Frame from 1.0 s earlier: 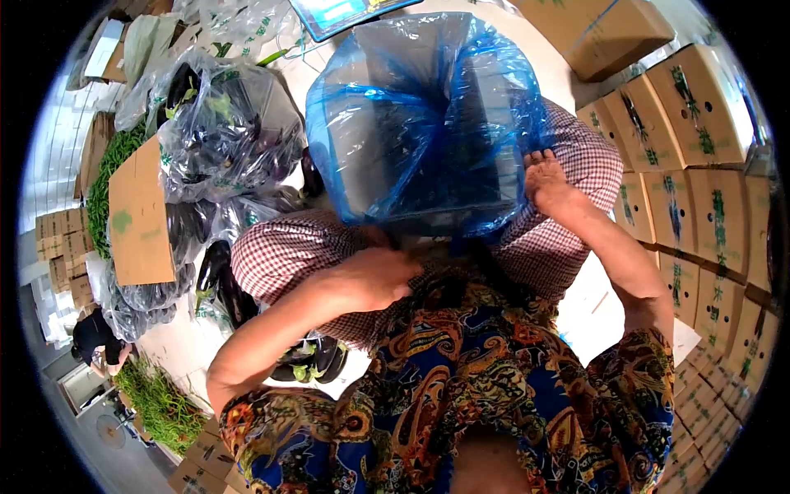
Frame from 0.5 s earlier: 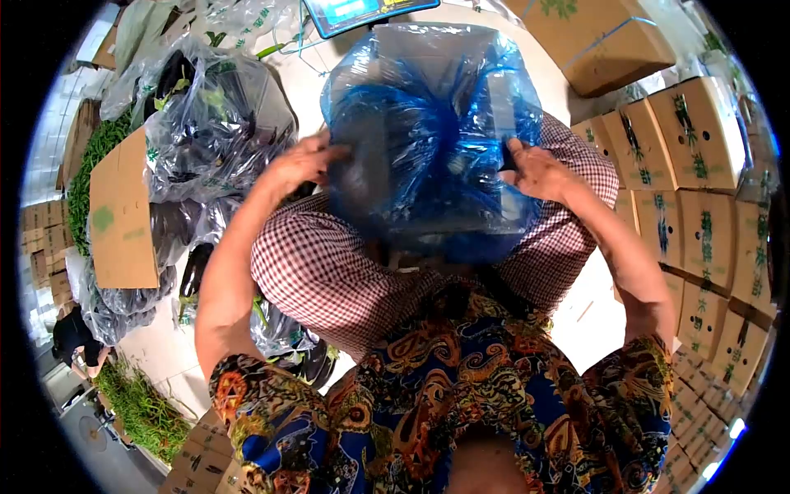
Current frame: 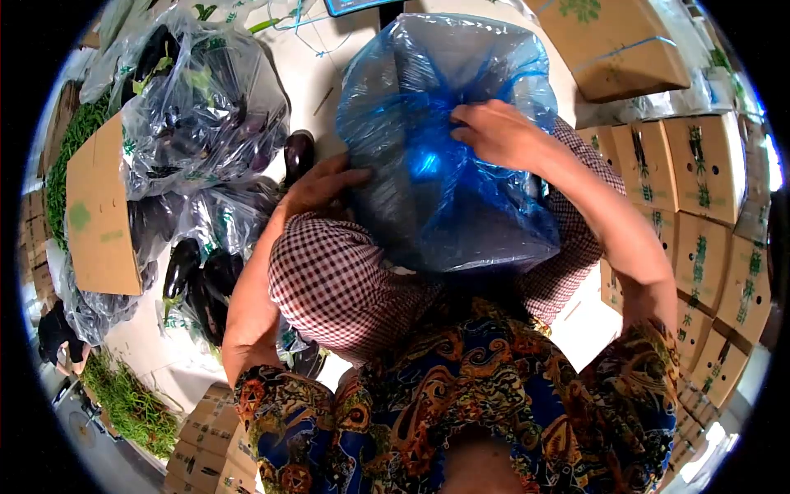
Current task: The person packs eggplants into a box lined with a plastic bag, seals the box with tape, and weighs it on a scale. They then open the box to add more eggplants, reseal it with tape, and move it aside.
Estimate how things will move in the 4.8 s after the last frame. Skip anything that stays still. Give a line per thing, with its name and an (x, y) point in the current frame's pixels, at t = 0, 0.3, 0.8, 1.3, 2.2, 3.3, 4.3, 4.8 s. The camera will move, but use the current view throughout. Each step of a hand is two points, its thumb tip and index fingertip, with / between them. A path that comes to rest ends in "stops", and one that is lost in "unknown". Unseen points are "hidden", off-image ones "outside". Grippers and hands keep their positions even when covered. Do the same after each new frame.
box lined with a blue plastic bag: (447, 146) (452, 153) (447, 153) (444, 149) (496, 105) (473, 114) (422, 133) (447, 141)
large dark eggplant with a green stem: (222, 274) (222, 274) (222, 274) (222, 274) (222, 274) (222, 274) (199, 259) (295, 26)
left hand: (356, 187)/(361, 159) (366, 121)/(368, 92) (452, 99)/(468, 90) (435, 111)/(440, 99) (341, 341)/(332, 333) (333, 285)/(306, 273) (195, 320)/(181, 282) (272, 138)/(180, 54)
right hand: (458, 138)/(464, 134) (430, 190)/(424, 181) (470, 220)/(470, 220) (477, 190)/(474, 182) (466, 149)/(464, 145) (461, 159)/(458, 150) (381, 168)/(373, 155) (246, 90)/(277, 24)

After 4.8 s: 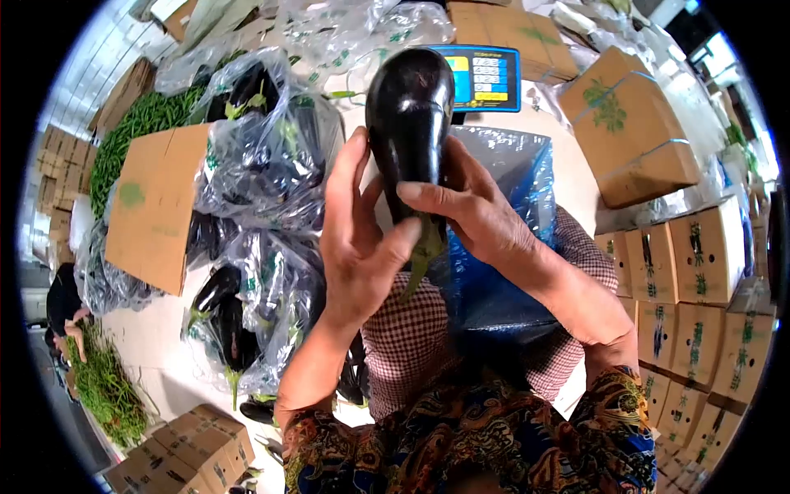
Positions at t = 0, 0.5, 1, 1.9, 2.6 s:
large dark eggplant with a green stem: (411, 133) (498, 132) (536, 187) hidden hidden
left hand: (420, 218)/(357, 134) (507, 173)/(491, 111) (451, 198)/(460, 180) (240, 332)/(229, 320) (204, 312)/(191, 293)
right hand: (409, 185)/(410, 136) (507, 214)/(506, 134) (572, 189)/(522, 181) (502, 242)/(497, 244) (505, 248)/(502, 247)

